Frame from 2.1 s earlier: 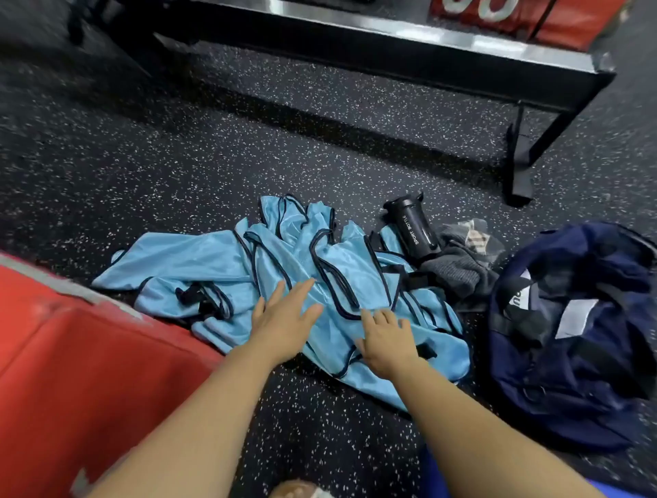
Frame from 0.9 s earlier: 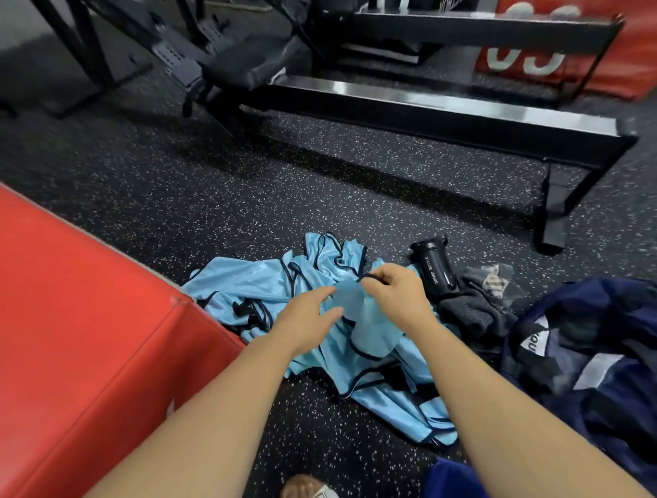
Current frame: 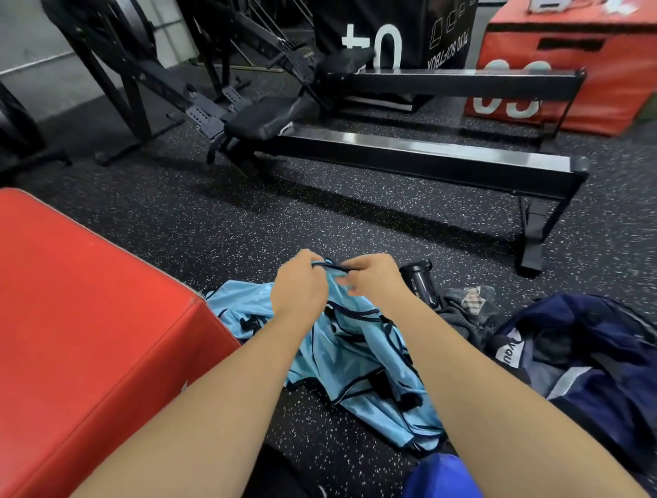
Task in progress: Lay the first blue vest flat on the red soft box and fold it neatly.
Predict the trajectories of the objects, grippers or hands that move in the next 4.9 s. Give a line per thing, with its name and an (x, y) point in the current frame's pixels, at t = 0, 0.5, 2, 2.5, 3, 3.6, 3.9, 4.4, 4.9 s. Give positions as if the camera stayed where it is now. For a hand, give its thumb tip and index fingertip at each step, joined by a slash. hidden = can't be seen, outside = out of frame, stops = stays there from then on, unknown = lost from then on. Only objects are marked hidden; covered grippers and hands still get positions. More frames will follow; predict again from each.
light blue vest with black trim: (351, 334) (342, 332) (309, 356) (324, 386) (335, 379) (310, 276) (267, 188) (49, 219) outside
left hand: (311, 264)/(319, 257) (272, 249)/(279, 262) (289, 281)/(276, 298) (253, 249)/(236, 274) (247, 252)/(249, 265) (259, 135)/(245, 151) outside outside outside
right hand: (345, 280)/(337, 277) (367, 282)/(387, 289) (366, 260)/(387, 264) (340, 212)/(377, 231) (343, 217)/(371, 228) (347, 102)/(365, 126) outside outside outside

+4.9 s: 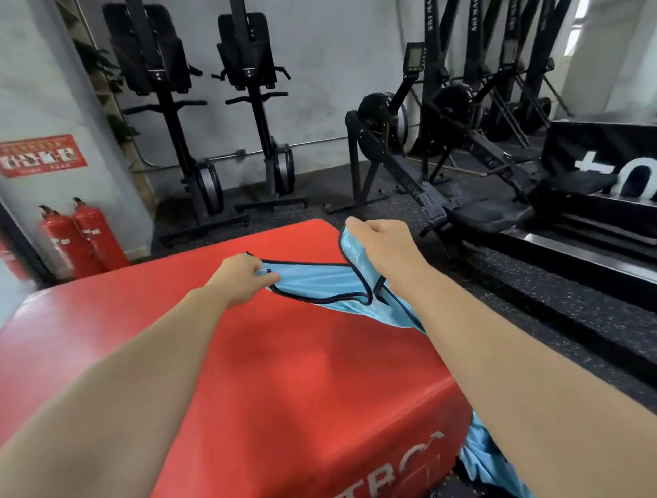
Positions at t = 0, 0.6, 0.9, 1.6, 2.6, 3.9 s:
light blue vest with black trim: (370, 296) (292, 322) (274, 336) (286, 341) (293, 353) (293, 353)
left hand: (276, 275)/(249, 280) (133, 327)/(134, 331) (179, 319)/(180, 333) (306, 428)/(294, 404) (318, 434)/(285, 374) (291, 314)/(269, 313)
right hand: (350, 222)/(383, 236) (187, 313)/(196, 333) (234, 331)/(230, 350) (423, 341)/(418, 333) (377, 392)/(387, 342) (328, 302)/(349, 312)

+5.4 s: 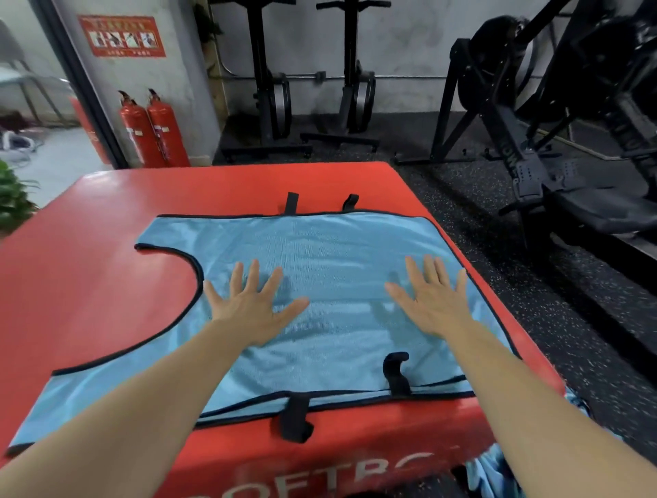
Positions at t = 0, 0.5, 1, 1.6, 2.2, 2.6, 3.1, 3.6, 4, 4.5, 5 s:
light blue vest with black trim: (308, 303) (308, 303) (308, 303) (308, 303) (308, 303) (312, 288) (308, 303) (314, 331) (309, 352) (306, 365) (309, 350)
left hand: (306, 301)/(280, 265) (301, 345)/(274, 295) (301, 402)/(272, 312) (310, 367)/(277, 292) (300, 239)/(291, 224) (262, 221)/(267, 218) (245, 215)/(244, 218) (215, 279)/(223, 283) (204, 337)/(218, 337) (181, 363)/(191, 362) (252, 350)/(265, 337)
right hand: (389, 285)/(408, 255) (401, 337)/(427, 296) (392, 382)/(427, 316) (396, 352)/(431, 297) (364, 235)/(371, 232) (371, 223)/(372, 219) (391, 220)/(387, 213) (427, 278)/(421, 270) (464, 326)/(454, 316) (500, 361)/(485, 350) (436, 346)/(421, 325)

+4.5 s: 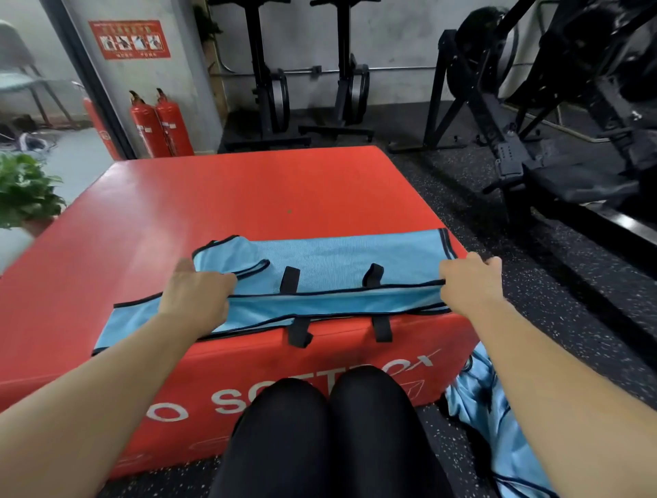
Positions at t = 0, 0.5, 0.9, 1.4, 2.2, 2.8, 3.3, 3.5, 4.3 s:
light blue vest with black trim: (308, 282) (311, 278) (311, 278) (311, 278) (311, 278) (309, 283) (293, 287) (294, 288) (301, 293)
left hand: (217, 285)/(223, 287) (268, 278)/(277, 273) (288, 261)/(297, 305) (331, 299)/(320, 265) (351, 309)/(328, 267) (240, 281)/(245, 278) (135, 320)/(105, 300) (114, 317)/(105, 296) (143, 319)/(135, 302)
right hand: (454, 282)/(444, 277) (405, 272)/(396, 261) (376, 253)/(374, 281) (377, 286)/(391, 269) (386, 275)/(411, 251) (277, 299)/(301, 269) (266, 300)/(288, 270) (222, 333)/(226, 318) (247, 321)/(265, 285)

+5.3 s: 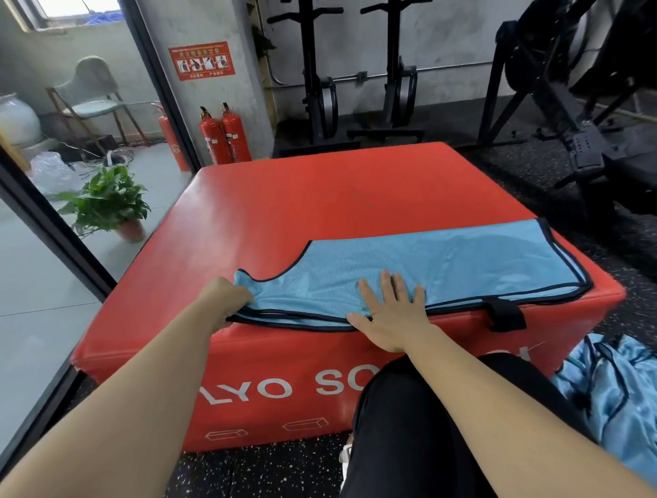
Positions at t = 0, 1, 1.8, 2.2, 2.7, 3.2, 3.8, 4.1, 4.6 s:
light blue vest with black trim: (411, 272) (437, 277) (463, 272) (469, 277) (471, 278) (459, 285) (446, 260) stops
left hand: (249, 305)/(240, 300) (352, 205)/(325, 187) (386, 302)/(379, 251) (400, 307)/(408, 257) (424, 319)/(416, 267) (402, 250)/(374, 249) (394, 223)/(376, 207) (463, 272)/(450, 244) (471, 260)/(446, 224)
right hand: (350, 312)/(362, 277) (353, 245)/(357, 218) (511, 240)/(520, 242) (573, 291)/(574, 295) (580, 288)/(583, 297) (575, 290)/(580, 292) (543, 241)/(556, 245) (476, 255)/(494, 234) (482, 264)/(501, 234)

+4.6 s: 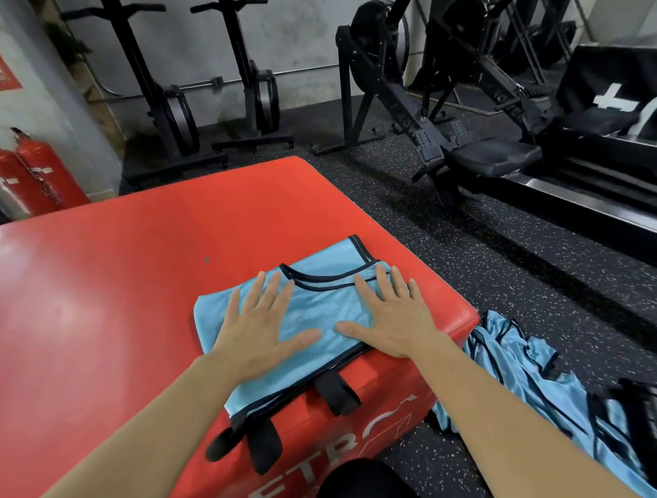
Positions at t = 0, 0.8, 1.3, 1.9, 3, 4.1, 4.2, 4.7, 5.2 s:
light blue vest with black trim: (298, 323) (298, 323) (308, 295) (259, 316) (262, 328) (278, 324) (279, 322) (270, 308) (269, 326)
left hand: (318, 334)/(292, 277) (344, 246)/(334, 224) (347, 229)/(355, 228) (228, 250)/(242, 253) (279, 299)/(286, 272) (226, 309)/(202, 307) (222, 305)/(210, 297) (225, 291)/(227, 278) (219, 319)/(230, 304)
right hand: (338, 324)/(357, 272) (387, 273)/(409, 263) (373, 269)/(403, 272) (273, 280)/(278, 273) (272, 360)/(281, 314) (298, 298)/(314, 280) (305, 286)/(319, 267) (293, 270)/(293, 259) (319, 294)/(305, 285)

